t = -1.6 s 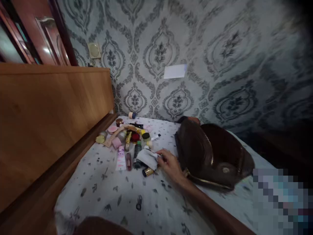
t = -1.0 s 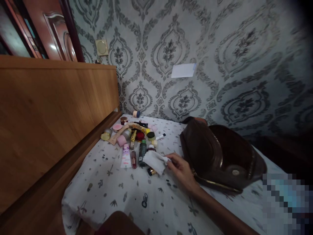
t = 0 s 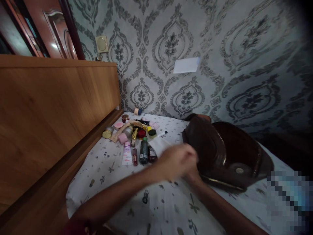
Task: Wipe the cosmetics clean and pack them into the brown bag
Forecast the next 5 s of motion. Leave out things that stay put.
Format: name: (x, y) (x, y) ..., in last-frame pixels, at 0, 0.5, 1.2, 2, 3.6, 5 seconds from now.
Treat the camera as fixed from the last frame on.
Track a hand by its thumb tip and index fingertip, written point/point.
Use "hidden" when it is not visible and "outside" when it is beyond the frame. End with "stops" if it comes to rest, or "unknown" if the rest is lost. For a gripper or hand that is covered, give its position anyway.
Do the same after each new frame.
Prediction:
white wet wipe: (158, 146) (164, 148) (164, 149) (165, 149) (164, 148) (171, 152)
red jar with copper lid: (125, 118) (125, 118) (125, 118) (125, 118) (126, 116) (187, 157)
left hand: (176, 150)/(178, 151) (138, 137)/(139, 134) (122, 131)/(121, 129) (130, 136)/(128, 127) (128, 115)/(126, 114) (167, 148)/(167, 140)
right hand: (172, 151)/(171, 152) (172, 151)/(172, 153) (171, 151)/(172, 153) (172, 151)/(172, 153) (172, 149)/(172, 153) (178, 159)/(182, 151)

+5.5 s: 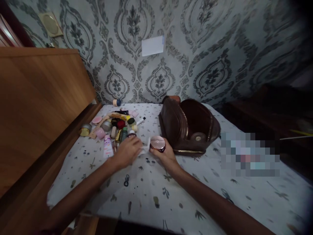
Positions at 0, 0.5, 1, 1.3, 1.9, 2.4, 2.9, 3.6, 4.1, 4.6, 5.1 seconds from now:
white wet wipe: (145, 148) (126, 140) (125, 150) (143, 155) (147, 150) (144, 152) (149, 153) (142, 151) (148, 158) (148, 156) (143, 149)
red jar with copper lid: (157, 144) (157, 145) (146, 155) (151, 154) (152, 155) (153, 154) (155, 155) (151, 157) (155, 158) (155, 158) (152, 160)
left hand: (141, 146)/(140, 147) (125, 153)/(126, 153) (121, 147)/(124, 143) (138, 149)/(146, 143) (145, 155)/(151, 150) (144, 151)/(145, 150) (149, 148)/(150, 146) (144, 146)/(145, 148) (148, 158)/(154, 154) (149, 158)/(151, 149) (147, 148)/(142, 154)
right hand: (150, 148)/(155, 138) (149, 150)/(153, 139) (144, 160)/(143, 144) (145, 159)/(144, 148) (143, 160)/(147, 152) (142, 161)/(144, 148) (144, 162)/(147, 149) (144, 163)/(143, 146) (144, 162)/(147, 139) (145, 162)/(149, 136) (142, 165)/(144, 139)

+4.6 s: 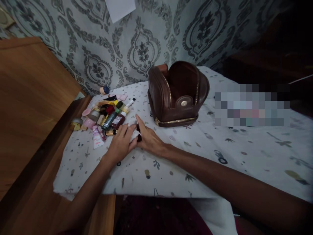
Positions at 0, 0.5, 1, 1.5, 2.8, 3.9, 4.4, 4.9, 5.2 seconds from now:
white wet wipe: (134, 134) (128, 128) (122, 139) (126, 133) (131, 128) (125, 132) (129, 128) (130, 133) (127, 131)
red jar with copper lid: (139, 134) (134, 136) (132, 140) (136, 133) stops
left hand: (135, 136)/(137, 127) (131, 127)/(129, 134) (130, 130)/(126, 145) (133, 133)/(128, 128) (133, 131)/(135, 127) (127, 128)/(130, 127) (126, 136)/(134, 126) (125, 138)/(137, 132) (121, 140)/(132, 131)
right hand: (134, 141)/(134, 115) (132, 145)/(128, 118) (132, 146)/(124, 130) (133, 144)/(131, 131) (131, 142)/(133, 133) (132, 131)/(131, 124) (136, 124)/(132, 124) (136, 122)/(132, 126) (136, 124)/(131, 121)

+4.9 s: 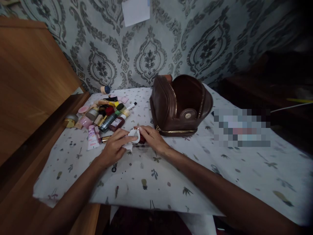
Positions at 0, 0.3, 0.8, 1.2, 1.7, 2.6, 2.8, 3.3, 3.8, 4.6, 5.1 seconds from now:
white wet wipe: (132, 138) (128, 136) (131, 136) (127, 134) stops
left hand: (125, 143)/(139, 138) (120, 143)/(134, 136) (121, 144)/(137, 136) (123, 141)/(133, 134) (122, 141)/(132, 131) (121, 143)/(135, 133) (121, 143)/(135, 132) stops
right hand: (138, 127)/(132, 130) (138, 129)/(132, 125) (137, 129)/(133, 124) (138, 130)/(135, 123) (136, 133)/(134, 124) (137, 132)/(133, 126) (138, 130)/(134, 127) (137, 139)/(136, 125) (136, 133)/(137, 133) (138, 137)/(134, 125) (137, 130)/(136, 128)

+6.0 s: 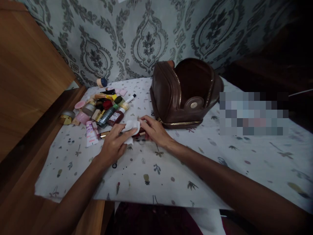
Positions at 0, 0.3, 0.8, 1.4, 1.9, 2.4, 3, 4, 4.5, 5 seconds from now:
white wet wipe: (132, 130) (133, 132) (132, 133) (126, 127) (124, 132) (127, 130) (126, 132) (131, 132) stops
left hand: (123, 139)/(138, 128) (123, 140)/(139, 131) (123, 142)/(138, 134) (126, 132)/(131, 125) (128, 133)/(133, 128) (128, 137)/(130, 128) (127, 133)/(130, 125) (127, 139)/(135, 129) (126, 141)/(136, 132) (126, 135)/(132, 123)
right hand: (138, 120)/(138, 124) (139, 119)/(138, 125) (138, 122)/(138, 124) (137, 128)/(135, 121) (138, 132)/(135, 123) (140, 132)/(136, 123) (137, 137)/(134, 120) (137, 139)/(136, 119) (135, 139)/(137, 123) (134, 142)/(133, 128)

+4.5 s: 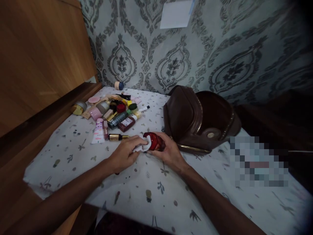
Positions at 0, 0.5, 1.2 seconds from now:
white wet wipe: (143, 144) (140, 141) (139, 149)
red jar with copper lid: (154, 142) (149, 147) (153, 144)
left hand: (138, 150)/(150, 144) (138, 143)/(146, 133) (149, 143)/(148, 139)

